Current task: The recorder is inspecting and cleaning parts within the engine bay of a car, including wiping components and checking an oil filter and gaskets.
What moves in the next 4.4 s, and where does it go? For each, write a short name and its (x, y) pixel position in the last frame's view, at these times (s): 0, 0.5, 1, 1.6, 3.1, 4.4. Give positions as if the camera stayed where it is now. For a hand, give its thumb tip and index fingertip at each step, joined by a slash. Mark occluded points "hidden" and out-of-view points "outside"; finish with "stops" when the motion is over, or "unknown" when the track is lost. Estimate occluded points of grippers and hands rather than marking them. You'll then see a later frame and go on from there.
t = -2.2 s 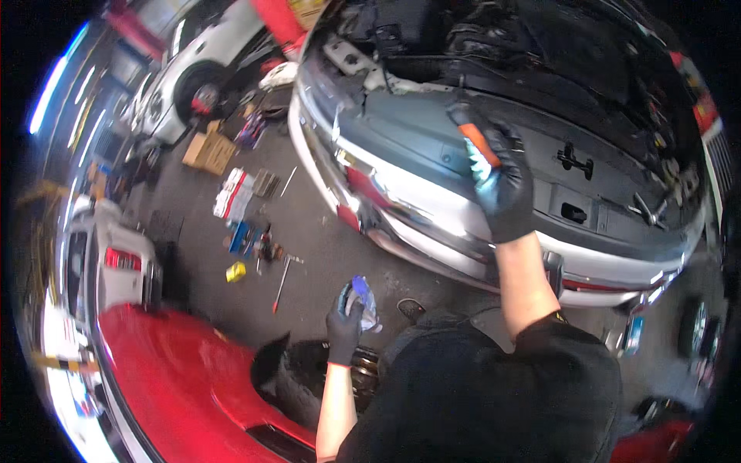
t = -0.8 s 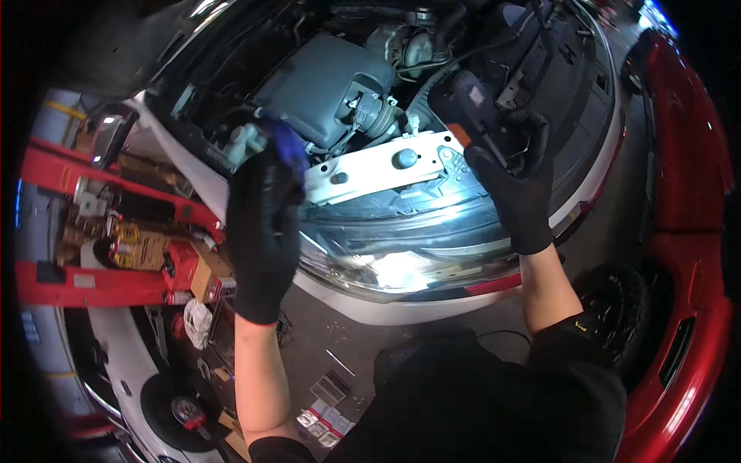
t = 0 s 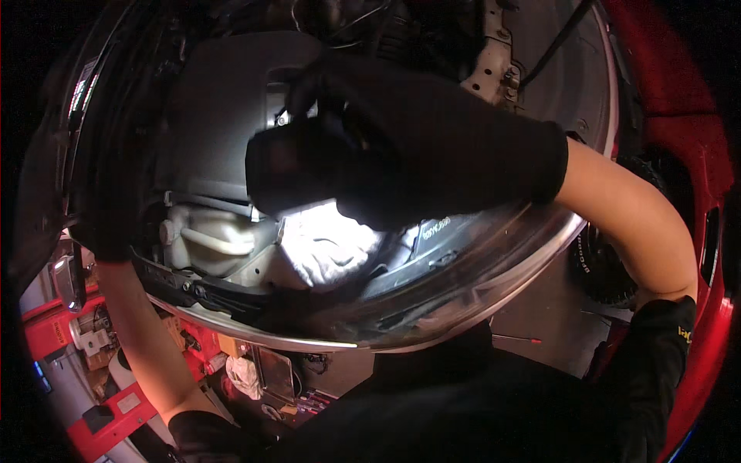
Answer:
black and orange work light: (310, 164) (335, 176) (413, 113) (326, 101) outside (374, 80)
left hand: (159, 189)/(141, 163) (152, 167)/(141, 143) (169, 159)/(163, 136) (154, 157)/(150, 131) (166, 91)/(167, 58) (191, 97)/(178, 79)
right hand: (343, 194)/(304, 116) (365, 198)/(310, 164) (285, 218)/(243, 160) (369, 132)/(351, 77) (422, 20)/outside (410, 103)/(374, 54)

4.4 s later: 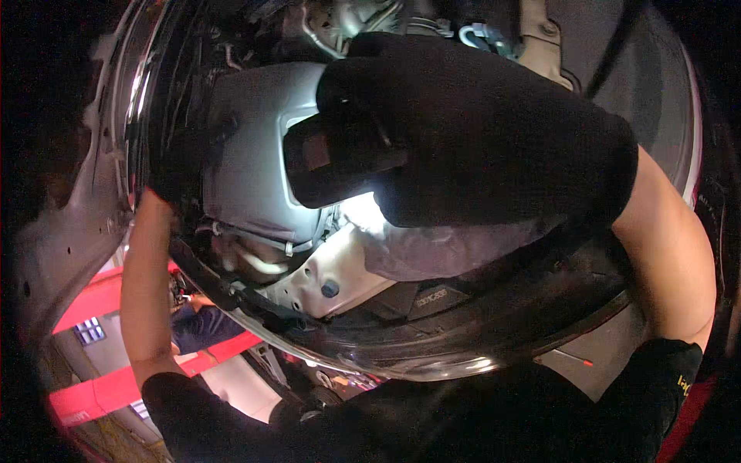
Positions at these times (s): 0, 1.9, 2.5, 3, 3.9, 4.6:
black and orange work light: (336, 156) (193, 127) (180, 155) (179, 153) (167, 172) (210, 40)
left hand: (220, 121)/(207, 101) (241, 143)/(252, 131) (211, 195)/(216, 186) (203, 211)/(216, 194) (216, 211)/(206, 201) (225, 77)/(236, 74)
right hand: (387, 179)/(336, 114) (203, 145)/(197, 119) (189, 174)/(179, 141) (190, 175)/(185, 143) (179, 193)/(179, 156) (201, 53)/(217, 41)

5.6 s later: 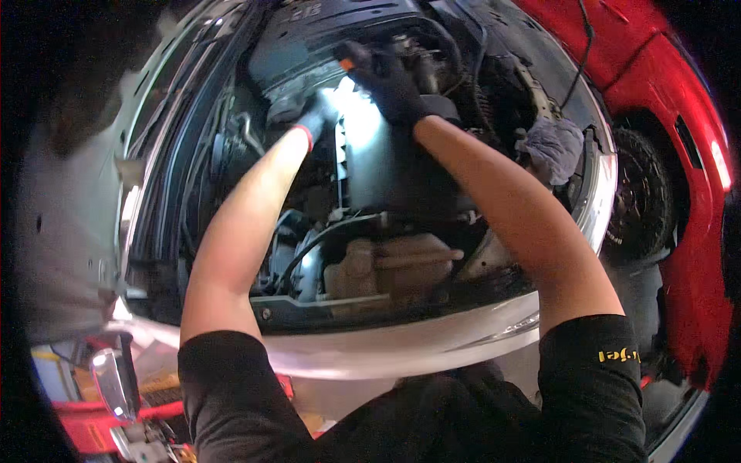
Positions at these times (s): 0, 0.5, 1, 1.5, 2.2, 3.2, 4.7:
black and orange work light: (353, 60) (348, 96) (327, 166) (527, 196) (681, 278) (668, 264) (682, 298)
purple-grey cleaning rag: (552, 148) hidden hidden hidden (574, 143) (466, 180) (377, 138)
left hand: (352, 90)/(348, 98) (233, 125)/(225, 124) (207, 118)/(195, 81) (226, 134)/(219, 106) (571, 159)/(574, 144) (464, 176)/(473, 145) (399, 157)/(398, 120)
right hand: (346, 68)/(349, 64) (350, 111)/(345, 85) (347, 133)/(318, 97) (534, 260)/(565, 134) (691, 306)/(681, 250) (678, 286)/(667, 242) (660, 343)/(695, 268)

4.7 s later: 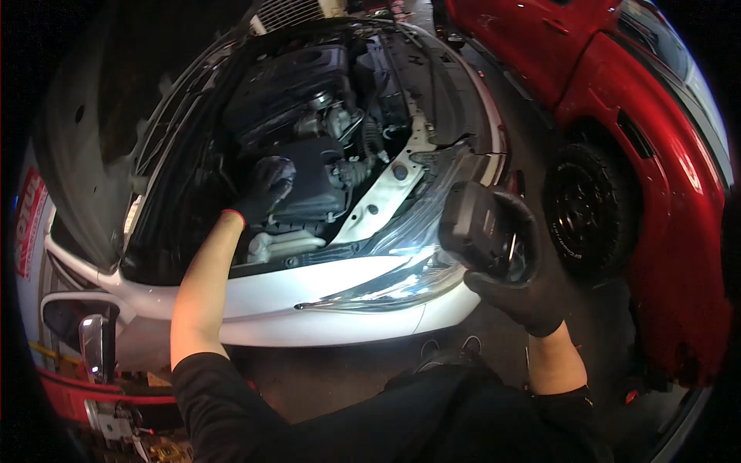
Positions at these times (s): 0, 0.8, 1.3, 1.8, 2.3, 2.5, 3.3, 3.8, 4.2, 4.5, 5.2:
black and orange work light: (480, 231) (616, 191) (633, 154) (594, 96) (530, 44) (508, 34) (439, 16) (415, 22) (408, 25) (404, 24) (399, 21)
purple-grey cleaning rag: (276, 176) (326, 147) (488, 123) (415, 81) (398, 59) (396, 55) (342, 63) (309, 64) (296, 75) (292, 85) (271, 109)
left hand: (288, 188)/(287, 163) (344, 150)/(337, 139) (491, 124)/(484, 108) (421, 84)/(415, 76) (408, 64)/(407, 58) (405, 59)/(403, 55) (335, 52)/(326, 60) (316, 59)/(305, 64) (292, 67)/(281, 67) (276, 70)/(265, 69) (249, 84)/(237, 90)
right hand: (469, 285)/(493, 196) (614, 219)/(619, 170) (636, 174)/(631, 140) (598, 107)/(592, 88) (539, 53)/(526, 39) (518, 41)/(502, 29) (450, 17)/(432, 15) (425, 22)/(409, 22) (417, 25)/(400, 26) (415, 26)/(397, 22) (410, 22)/(394, 21)

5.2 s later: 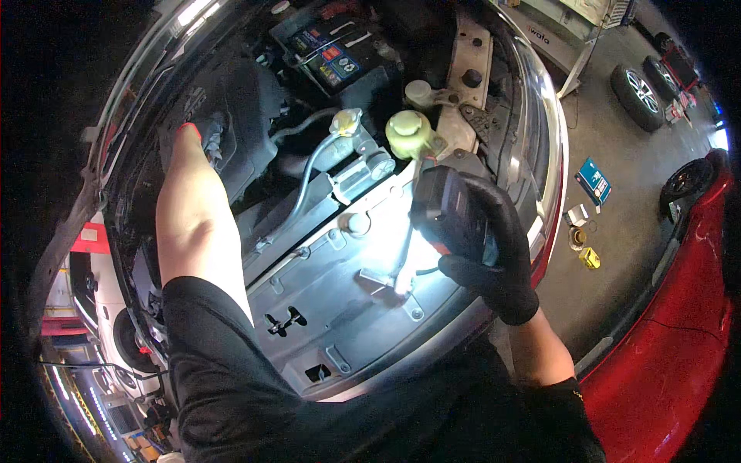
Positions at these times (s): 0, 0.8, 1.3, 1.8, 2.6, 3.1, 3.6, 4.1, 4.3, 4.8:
black and orange work light: (449, 215) (565, 307) (567, 395) (605, 420) (648, 388) (655, 358) (652, 292) (625, 280) (620, 287) (597, 280)
purple-grey cleaning rag: (212, 134) (256, 118) (398, 242) hidden hidden (358, 277) (587, 337) (567, 306) (546, 296) hidden
ratchet wrench and green-handled pliers: (405, 249) (405, 249) (405, 249) (404, 235) (364, 231) (308, 255) (577, 310) (565, 288) (548, 274) (524, 268)
left hand: (198, 87)/(191, 84) (258, 128)/(252, 105) (423, 272)/(407, 234) (413, 275)/(407, 255) (385, 248)/(367, 221) (347, 287)/(319, 251) (587, 331)/(584, 311) (573, 299)/(570, 298) (555, 285)/(553, 289) (530, 277)/(525, 279)
right hand: (438, 267)/(462, 188) (540, 335)/(586, 282) (531, 422)/(597, 377) (574, 444)/(628, 403) (630, 406)/(659, 376) (641, 372)/(665, 348) (641, 307)/(659, 280) (621, 291)/(627, 270) (614, 292)/(623, 277) (598, 278)/(595, 280)

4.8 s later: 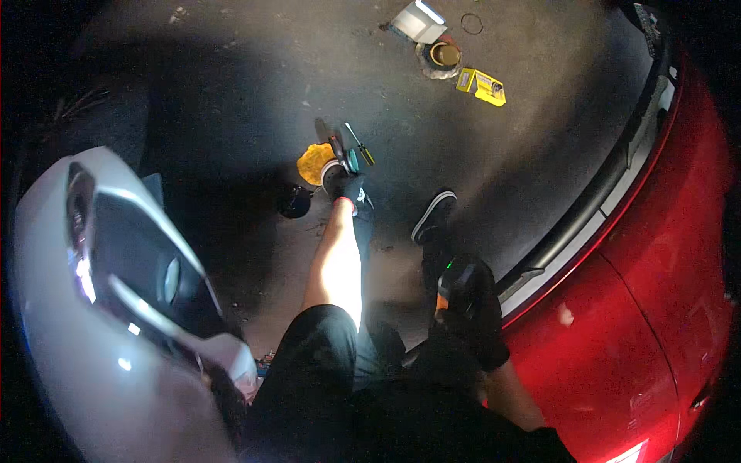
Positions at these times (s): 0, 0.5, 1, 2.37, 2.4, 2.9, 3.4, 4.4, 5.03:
black and orange work light: (459, 289) (455, 276) (448, 275) (409, 301) (417, 305) (476, 402) outside outside outside
ratchet wrench and green-handled pliers: (345, 160) (340, 141) (317, 139) (252, 233) (271, 221) (293, 269) (299, 390) (311, 440) (278, 441)
yellow and black screwdriver: (361, 146) (361, 146) (352, 155) (289, 246) (307, 237) (343, 326) (355, 420) (319, 445) (284, 447)
black funnel: (294, 201) (294, 201) (294, 201) (273, 213) (295, 202) (344, 247) (335, 367) (300, 428) (270, 431)
left hand: (360, 173)/(356, 176) (359, 139)/(351, 148) (339, 141)/(338, 147) (287, 219)/(283, 225) (292, 220)/(287, 225) (329, 268)/(324, 265) (328, 373)/(320, 364) (311, 428)/(316, 424) (279, 432)/(282, 430)
right hand: (458, 294)/(460, 271) (439, 281)/(456, 262) (434, 293)/(453, 258) (420, 298)/(419, 282) (415, 306)/(414, 288) (441, 429)/(468, 373) outside outside outside/(241, 462)

